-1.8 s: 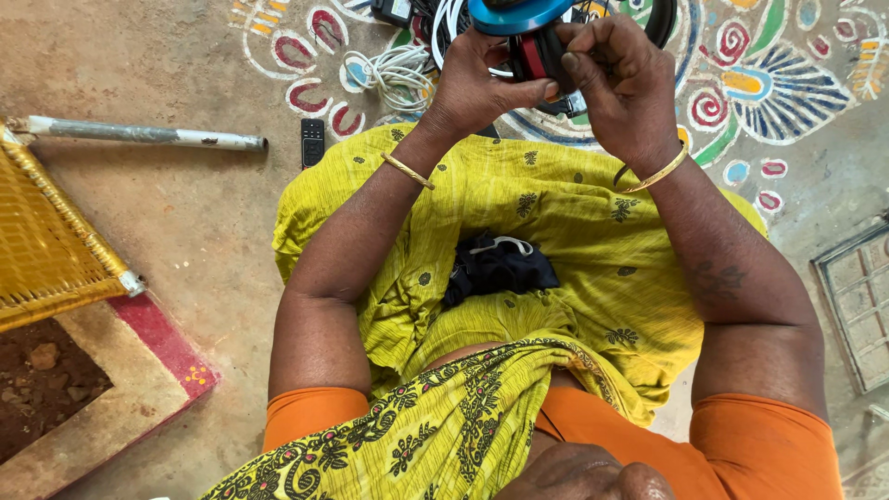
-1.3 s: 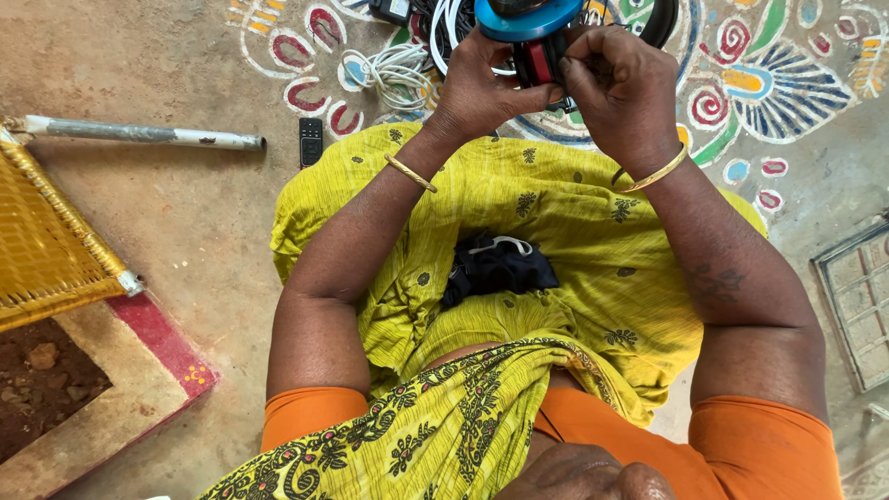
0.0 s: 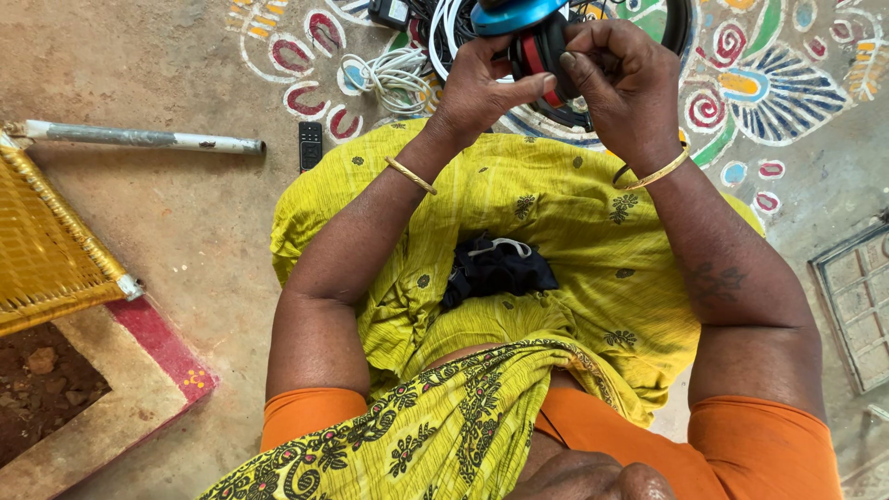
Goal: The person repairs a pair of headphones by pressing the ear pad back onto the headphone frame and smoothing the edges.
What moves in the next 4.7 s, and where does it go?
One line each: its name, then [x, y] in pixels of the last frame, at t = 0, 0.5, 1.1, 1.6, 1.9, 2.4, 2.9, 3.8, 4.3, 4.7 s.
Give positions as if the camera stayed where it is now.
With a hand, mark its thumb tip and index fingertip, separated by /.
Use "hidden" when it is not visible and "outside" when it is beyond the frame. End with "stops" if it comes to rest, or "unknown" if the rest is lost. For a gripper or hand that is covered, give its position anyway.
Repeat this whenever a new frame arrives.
left hand: [551, 84]/[547, 46] [534, 60]/[536, 5] [533, 64]/[539, 12] [538, 71]/[544, 16] [541, 72]/[545, 16] [540, 74]/[540, 14] [541, 71]/[546, 28] [533, 56]/[543, 19] [543, 61]/[554, 28] [530, 51]/[540, 8]
right hand: [568, 58]/[575, 47] [575, 65]/[588, 62] [563, 74]/[573, 71] [564, 74]/[576, 70] [561, 75]/[577, 70] [559, 77]/[575, 71] [565, 75]/[575, 69] [562, 75]/[570, 71] [564, 64]/[574, 62] [564, 64]/[575, 63]

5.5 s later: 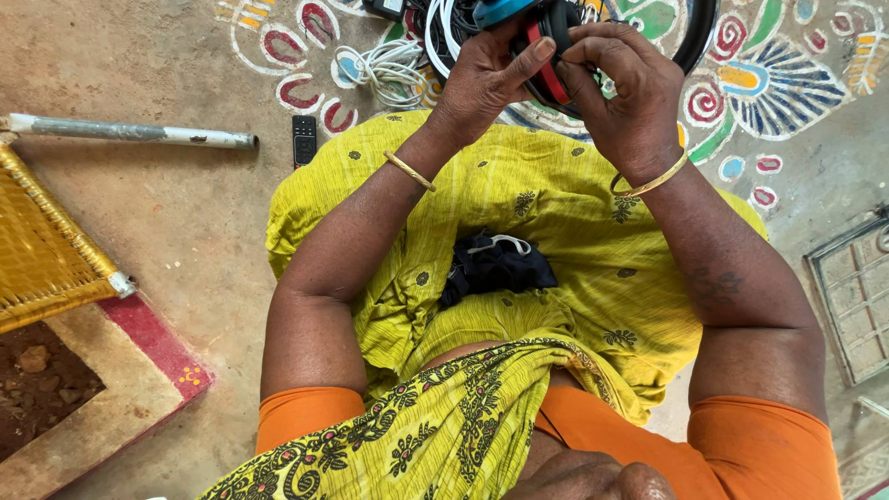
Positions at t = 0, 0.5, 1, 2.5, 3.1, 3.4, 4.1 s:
left hand: [540, 57]/[553, 12] [534, 50]/[551, 6] [538, 53]/[552, 6] [550, 60]/[556, 34] [554, 72]/[557, 37] [555, 82]/[554, 48] [564, 112]/[557, 39]

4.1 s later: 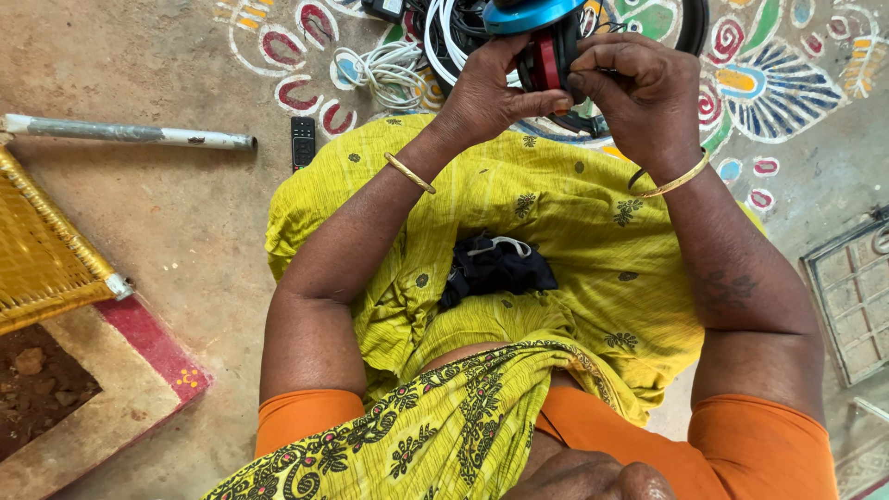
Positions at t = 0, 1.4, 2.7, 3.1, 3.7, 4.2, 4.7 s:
left hand: [564, 112]/[557, 39] [564, 110]/[563, 34] [549, 106]/[556, 37] [552, 105]/[558, 39] [567, 100]/[560, 39] [565, 96]/[558, 42] [560, 94]/[552, 41]

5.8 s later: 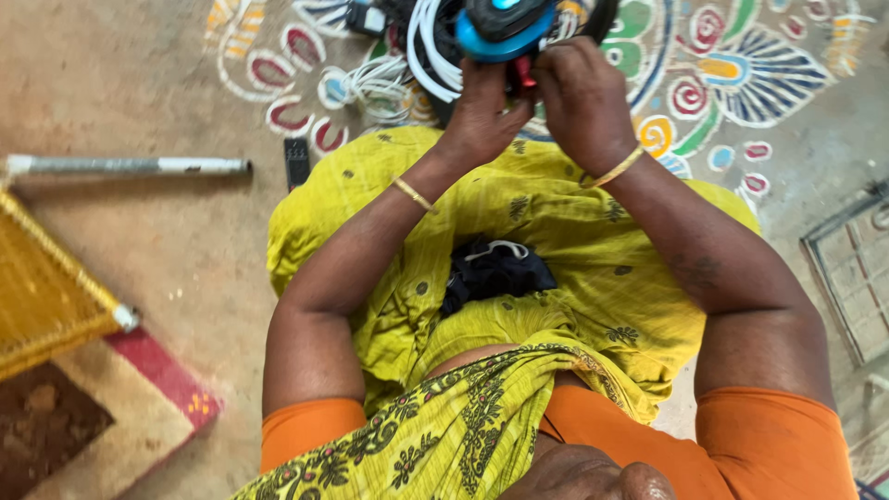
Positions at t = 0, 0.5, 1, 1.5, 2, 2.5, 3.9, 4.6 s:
black headphones with red and blue ear cups: [520, 49] [507, 46] [501, 45] [504, 46] [505, 43] [509, 45] [513, 50] [507, 43]
left hand: [529, 98]/[528, 62] [529, 81]/[516, 56] [519, 78]/[517, 52] [524, 82]/[520, 43] [526, 82]/[523, 43] [528, 87]/[526, 44] [536, 98]/[525, 55] [534, 94]/[517, 32]
right hand: [536, 70]/[541, 64] [531, 72]/[540, 58] [559, 69]/[551, 51] [555, 60]/[554, 65] [557, 61]/[558, 59] [555, 70]/[561, 60] [543, 82]/[557, 75] [540, 84]/[552, 77]

